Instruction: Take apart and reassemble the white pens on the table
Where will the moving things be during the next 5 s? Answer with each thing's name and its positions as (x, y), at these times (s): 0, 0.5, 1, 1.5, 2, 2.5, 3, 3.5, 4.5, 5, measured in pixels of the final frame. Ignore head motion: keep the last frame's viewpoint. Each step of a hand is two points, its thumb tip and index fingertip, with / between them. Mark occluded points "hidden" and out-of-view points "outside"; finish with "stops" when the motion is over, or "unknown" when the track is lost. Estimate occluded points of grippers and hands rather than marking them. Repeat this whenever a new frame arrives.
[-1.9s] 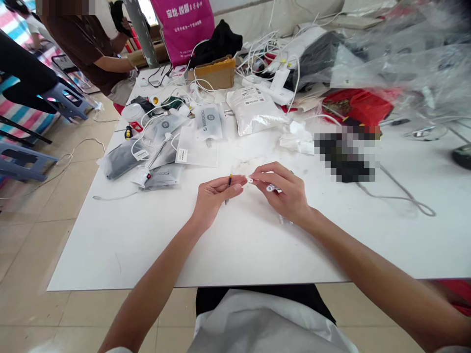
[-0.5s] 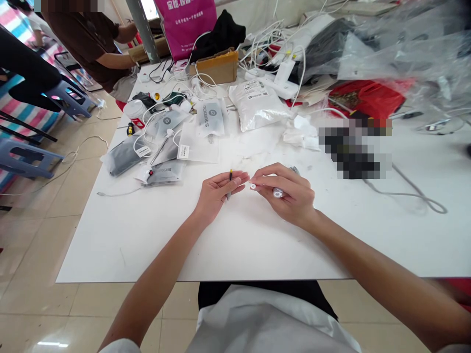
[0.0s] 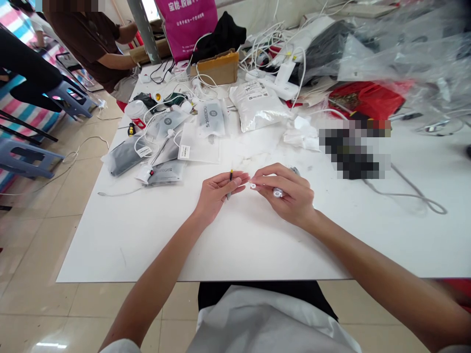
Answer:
white pen barrel: (277, 192) (257, 188) (280, 172) (273, 181) (271, 179) (267, 181) (261, 183) (274, 169) (268, 181) (287, 158)
left hand: (242, 180)/(245, 174) (246, 183)/(248, 176) (235, 174)/(240, 174) (238, 176)/(244, 175) (238, 177)/(245, 175) (237, 176)/(242, 174) (244, 184)/(245, 190) (242, 181)/(247, 177) (248, 185)/(253, 183) (237, 173)/(242, 178)
right hand: (257, 184)/(248, 184) (260, 182)/(243, 183) (257, 172)/(257, 170) (251, 179)/(253, 179) (251, 178)/(255, 179) (248, 180)/(250, 180) (245, 183)/(243, 184) (257, 170)/(258, 171) (253, 184)/(250, 184) (303, 128)/(275, 143)

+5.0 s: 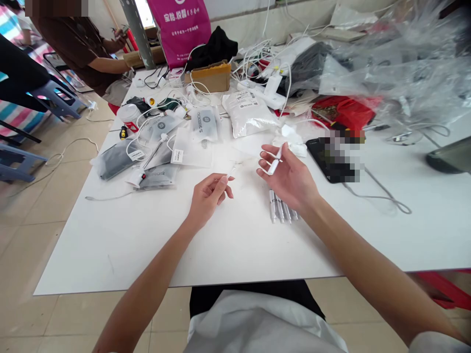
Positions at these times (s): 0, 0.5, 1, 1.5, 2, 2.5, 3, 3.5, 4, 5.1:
white pen barrel: (274, 164) (279, 159) (257, 184) (248, 187) (242, 189) (246, 190) (249, 187) (262, 172) (251, 178) (251, 185)
grey pen grip with refill: (218, 197) (218, 198) (218, 200) (219, 198) (218, 198) (218, 197) (218, 197) (224, 206) (232, 207) (218, 191)
left hand: (228, 177)/(234, 182) (230, 180)/(235, 183) (230, 178)/(236, 183) (229, 176)/(234, 182) (227, 175)/(232, 180) (226, 175)/(232, 179) (228, 175)/(232, 179) (242, 187)/(244, 193) (242, 194)/(249, 202) (238, 190)/(237, 185)
right hand: (287, 136)/(264, 149) (282, 139)/(265, 151) (248, 166)/(246, 178) (242, 178)/(242, 183) (247, 172)/(243, 184) (241, 195)/(235, 189) (241, 191)/(238, 187) (267, 166)/(261, 168) (253, 170)/(250, 166) (239, 183)/(250, 185)

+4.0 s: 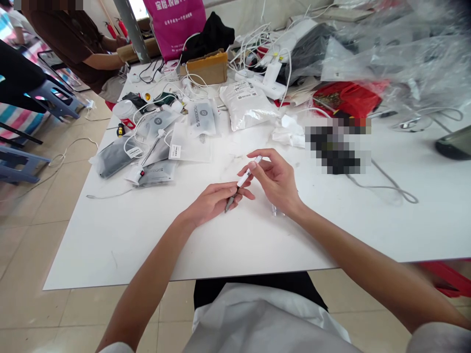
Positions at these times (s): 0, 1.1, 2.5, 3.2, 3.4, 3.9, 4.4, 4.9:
white pen barrel: (249, 172) (250, 178) (246, 173) (254, 163) (257, 159) (319, 147) (327, 146) (365, 180)
grey pen grip with refill: (230, 202) (217, 186) (222, 171) (228, 172) (236, 177) (295, 170) (299, 171) (314, 164)
left hand: (240, 188)/(248, 196) (236, 185)/(235, 179) (219, 170)/(218, 170) (228, 178)/(223, 175) (239, 184)/(233, 178) (225, 172)/(224, 173) (227, 176)/(227, 177) (235, 186)/(237, 183)
right hand: (251, 163)/(248, 159) (237, 177)/(248, 179) (242, 175)/(241, 174) (253, 160)/(248, 161) (259, 151)/(255, 159) (351, 112)/(324, 146) (368, 104)/(333, 145) (358, 178)/(340, 170)

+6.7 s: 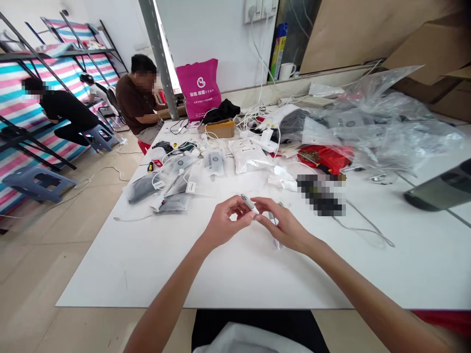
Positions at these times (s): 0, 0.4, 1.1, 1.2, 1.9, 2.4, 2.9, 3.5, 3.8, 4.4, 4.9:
white pen barrel: (258, 214) (246, 210) (247, 214) (248, 212) (242, 214) (245, 213) (248, 211) (249, 209) (252, 208) (255, 209) (258, 207)
grey pen grip: (247, 201) (231, 202) (233, 208) (231, 203) (229, 205) (231, 205) (232, 206) (230, 204) (225, 201) (218, 199) (224, 202)
left hand: (254, 211)/(250, 211) (227, 200)/(231, 197) (228, 203)/(231, 204) (227, 202)/(231, 201) (225, 201)/(231, 205) (233, 206)/(233, 201) (233, 205)/(229, 210) (230, 202)/(226, 207) (223, 198)/(221, 202) (216, 196)/(216, 198) (230, 203)/(230, 199)
right hand: (257, 216)/(252, 202) (244, 211)/(242, 212) (243, 214)/(244, 219) (243, 212)/(244, 221) (238, 213)/(242, 227) (243, 214)/(244, 217) (247, 212)/(245, 211) (245, 212)/(243, 207) (249, 209)/(245, 207) (250, 207)/(246, 205) (252, 206)/(247, 204)

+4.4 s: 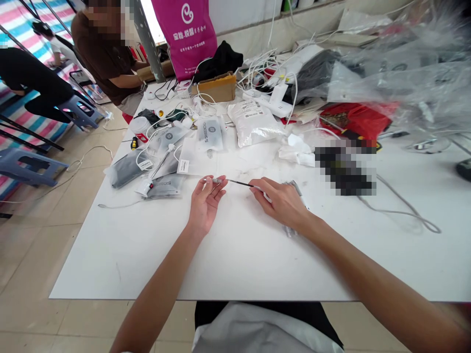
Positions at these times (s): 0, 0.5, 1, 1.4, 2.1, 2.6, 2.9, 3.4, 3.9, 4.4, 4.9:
white pen barrel: (263, 191) (266, 190) (266, 191) (265, 203) (270, 205) (271, 205) (270, 205) (269, 203) (271, 206) (276, 207) (272, 202)
grey pen grip: (216, 180) (223, 186) (221, 189) (242, 201) (242, 200) (241, 200) (241, 199) (247, 195) (250, 200) (252, 200) (250, 194)
black pen refill: (241, 183) (245, 182) (248, 181) (255, 193) (262, 198) (261, 199) (261, 198) (259, 198) (263, 202) (266, 203) (262, 198)
left hand: (212, 178)/(213, 179) (230, 187)/(231, 181) (228, 187)/(233, 180) (245, 202)/(253, 194) (247, 201)/(245, 192) (247, 201)/(245, 192) (248, 201)/(249, 195) (243, 198)/(244, 195) (243, 196)/(244, 186) (239, 191)/(243, 185) (246, 200)/(250, 187)
right hand: (256, 190)/(250, 187) (259, 189)/(252, 185) (258, 189)/(255, 187) (244, 206)/(250, 195) (248, 203)/(247, 198) (247, 204)/(247, 199) (246, 203)/(247, 198) (245, 201)/(246, 200) (253, 201)/(246, 197) (255, 200)/(248, 197) (251, 198)/(247, 196)

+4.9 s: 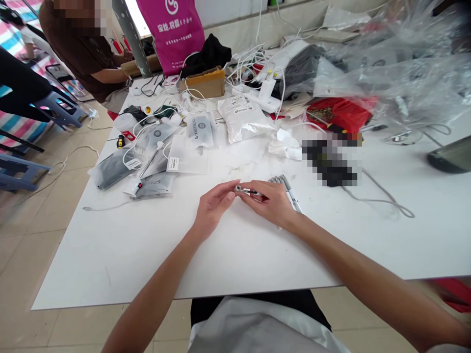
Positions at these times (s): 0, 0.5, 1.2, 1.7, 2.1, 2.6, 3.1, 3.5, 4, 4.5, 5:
white pen barrel: (261, 196) (257, 189) (257, 183) (256, 186) (252, 190) (250, 189) (251, 191) (257, 183) (233, 173) (241, 177) (241, 180)
grey pen grip: (240, 189) (218, 183) (215, 193) (216, 196) hidden hidden hidden hidden hidden (220, 214) (220, 215)
black pen refill: (252, 192) (241, 182) (237, 185) (236, 187) (233, 194) (234, 192) (231, 193) (232, 190) hidden hidden hidden
left hand: (236, 195)/(240, 182) (224, 188)/(226, 179) (227, 188)/(231, 187) (229, 191)/(234, 187) (234, 197)/(236, 191) (234, 196)/(233, 195) (229, 194)/(232, 196) (226, 196)/(235, 190) (228, 191)/(229, 189) (234, 189)/(236, 196) (236, 191)/(237, 191)
right hand: (241, 193)/(238, 191) (244, 188)/(239, 187) (251, 185)/(246, 186) (248, 188)/(244, 189) (245, 191)/(240, 191) (247, 190)/(240, 190) (246, 194)/(241, 192) (243, 187)/(247, 179) (233, 171)/(235, 171) (242, 172)/(241, 177) (247, 169)/(251, 172)

